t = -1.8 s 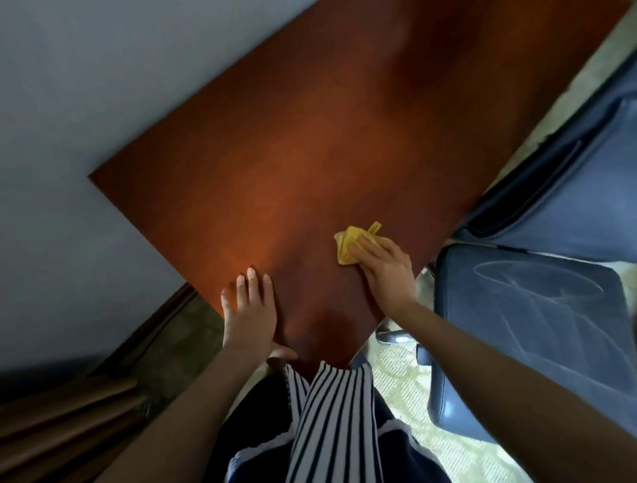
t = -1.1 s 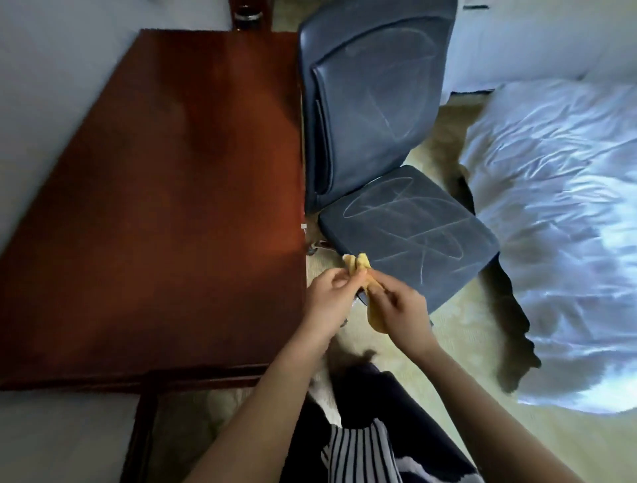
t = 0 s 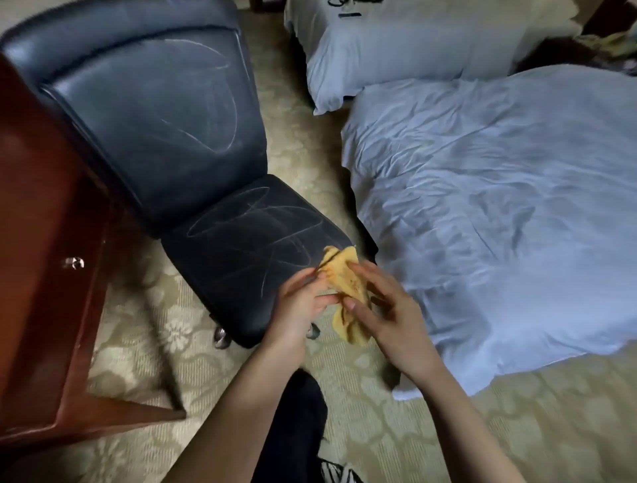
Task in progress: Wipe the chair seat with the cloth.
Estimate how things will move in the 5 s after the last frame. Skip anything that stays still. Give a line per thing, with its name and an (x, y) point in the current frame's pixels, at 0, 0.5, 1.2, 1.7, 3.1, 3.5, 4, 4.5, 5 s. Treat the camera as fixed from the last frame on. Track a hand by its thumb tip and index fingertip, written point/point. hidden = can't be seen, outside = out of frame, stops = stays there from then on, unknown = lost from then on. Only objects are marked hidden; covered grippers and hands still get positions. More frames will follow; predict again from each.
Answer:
yellow cloth: (346, 292) (289, 179) (265, 236) (247, 262) (309, 245) (309, 280) (316, 219) (305, 260) (312, 221)
left hand: (327, 273)/(334, 268) (272, 172)/(279, 167) (242, 240)/(246, 236) (246, 300)/(241, 299) (301, 292)/(275, 299) (299, 295)/(279, 295) (297, 297)/(276, 297) (292, 300)/(270, 300) (290, 301)/(267, 301)
right hand: (340, 302)/(346, 264) (282, 180)/(285, 157) (254, 242)/(251, 238) (236, 257)/(237, 264) (311, 248)/(304, 244) (314, 283)/(305, 281) (317, 221)/(312, 218) (309, 263)/(303, 263) (313, 220)/(306, 220)

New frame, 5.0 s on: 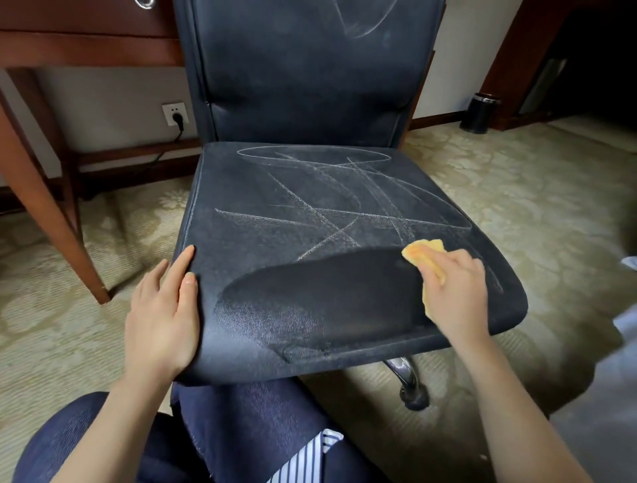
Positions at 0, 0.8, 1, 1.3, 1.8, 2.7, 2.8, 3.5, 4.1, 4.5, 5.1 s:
yellow cloth: (425, 260) (274, 274) (356, 256) (351, 219) (301, 272) (251, 200) (252, 213) (251, 241) (208, 196) (200, 295) (201, 197)
left hand: (187, 276)/(188, 246) (181, 273)/(189, 244) (182, 272)/(188, 243) (178, 273)/(188, 243) (178, 273)/(188, 242) (178, 269)/(186, 242) (179, 271)/(187, 242) (173, 267)/(184, 238) (197, 337)/(155, 263) (193, 378)/(155, 265) (198, 370)/(154, 269)
right hand: (428, 259)/(416, 247) (276, 289)/(267, 266) (358, 258)/(346, 245) (355, 217)/(359, 212) (304, 288)/(292, 264) (257, 202)/(246, 193) (259, 218)/(238, 211) (262, 248)/(240, 238) (218, 195)/(207, 186) (226, 315)/(187, 306) (208, 196)/(184, 194)

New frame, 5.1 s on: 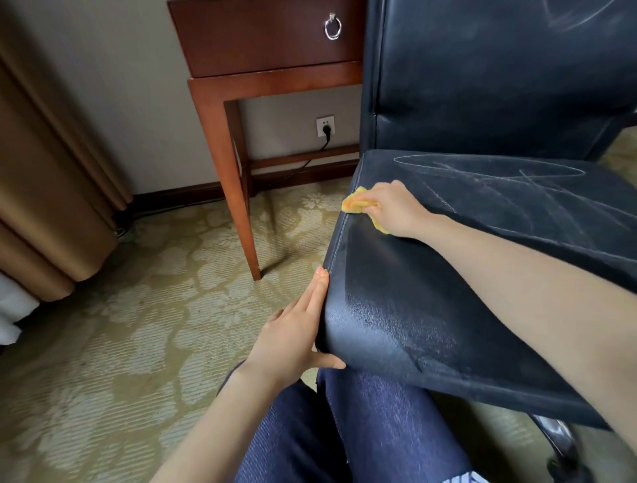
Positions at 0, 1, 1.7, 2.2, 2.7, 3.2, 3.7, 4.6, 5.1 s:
yellow cloth: (358, 203) (371, 326) (376, 188) (324, 243) (320, 263) (330, 222) (334, 296) (323, 336) (476, 372)
left hand: (345, 360)/(323, 263) (345, 360)/(319, 266) (345, 360)/(323, 265) (348, 366)/(321, 268) (344, 354)/(290, 352) (346, 353)/(300, 319) (345, 354)/(305, 350) (270, 353)/(306, 318) (370, 300)/(375, 273)
right hand: (366, 203)/(345, 200) (396, 333)/(363, 335) (393, 193)/(382, 180) (338, 224)/(329, 248) (329, 254)/(310, 268) (347, 215)/(319, 225) (352, 317)/(321, 306) (324, 349)/(313, 355) (491, 382)/(462, 364)

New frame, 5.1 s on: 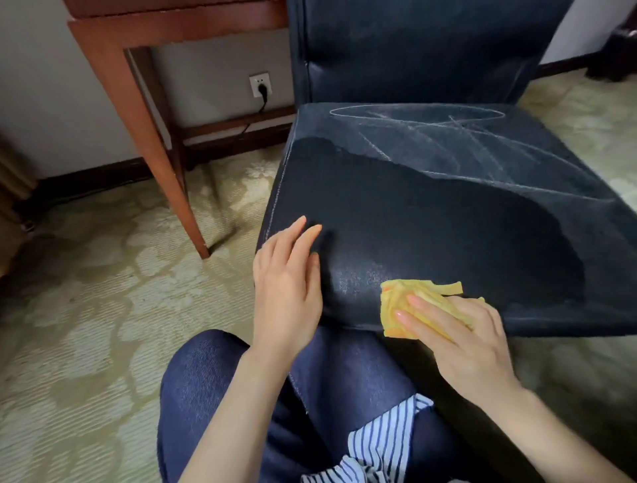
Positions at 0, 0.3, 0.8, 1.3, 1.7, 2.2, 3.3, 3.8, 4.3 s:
yellow cloth: (416, 307) (538, 309) outside (625, 264) (615, 259) outside (485, 304) (573, 257) (611, 185)
left hand: (312, 253)/(316, 227) (409, 242)/(405, 215) (431, 249)/(408, 219) (431, 249)/(408, 217) (422, 246)/(401, 214) (421, 246)/(399, 214) (410, 243)/(389, 210) (411, 243)/(384, 210) (411, 245)/(384, 212)
right hand: (429, 314)/(403, 302) (541, 318)/(526, 301) outside (599, 272)/(611, 251) (604, 266)/(604, 252) outside (467, 310)/(477, 293) (577, 279)/(571, 253) (618, 186)/(598, 178)

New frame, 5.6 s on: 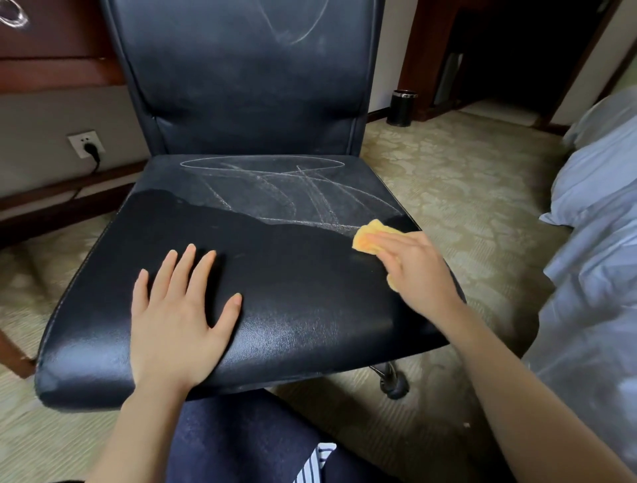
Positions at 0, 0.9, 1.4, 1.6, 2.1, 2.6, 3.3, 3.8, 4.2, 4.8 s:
yellow cloth: (375, 240) (341, 228) (314, 270) (354, 236) (369, 188) (297, 219) (335, 234) (387, 195) (370, 242) (295, 224)
right hand: (382, 252)/(364, 238) (345, 236)/(326, 226) (326, 290)/(308, 272) (361, 247)/(341, 234) (380, 195)/(372, 188) (301, 224)/(285, 222) (348, 243)/(320, 241) (393, 197)/(382, 189) (382, 254)/(362, 242) (308, 227)/(285, 225)

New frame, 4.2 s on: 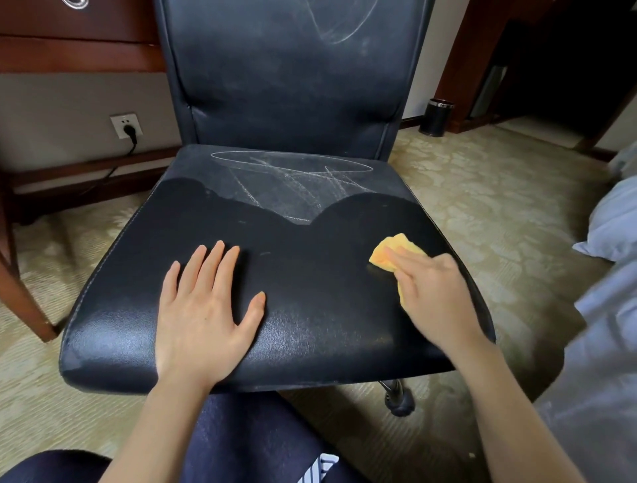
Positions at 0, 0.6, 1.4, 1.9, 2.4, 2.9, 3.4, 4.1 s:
yellow cloth: (396, 255) (321, 228) (251, 213) (227, 198) (176, 161) (173, 200) (343, 201) (276, 234)
left hand: (256, 292)/(229, 255) (260, 292)/(235, 255) (253, 284)/(235, 238) (173, 196)/(168, 172) (150, 195)/(138, 166) (144, 193)/(132, 162) (168, 210)/(156, 181) (178, 215)/(177, 189)
right hand: (407, 269)/(388, 253) (334, 232)/(311, 227) (265, 222)/(243, 215) (244, 202)/(220, 195) (183, 165)/(169, 167) (189, 210)/(163, 207) (354, 212)/(329, 200) (283, 250)/(264, 234)

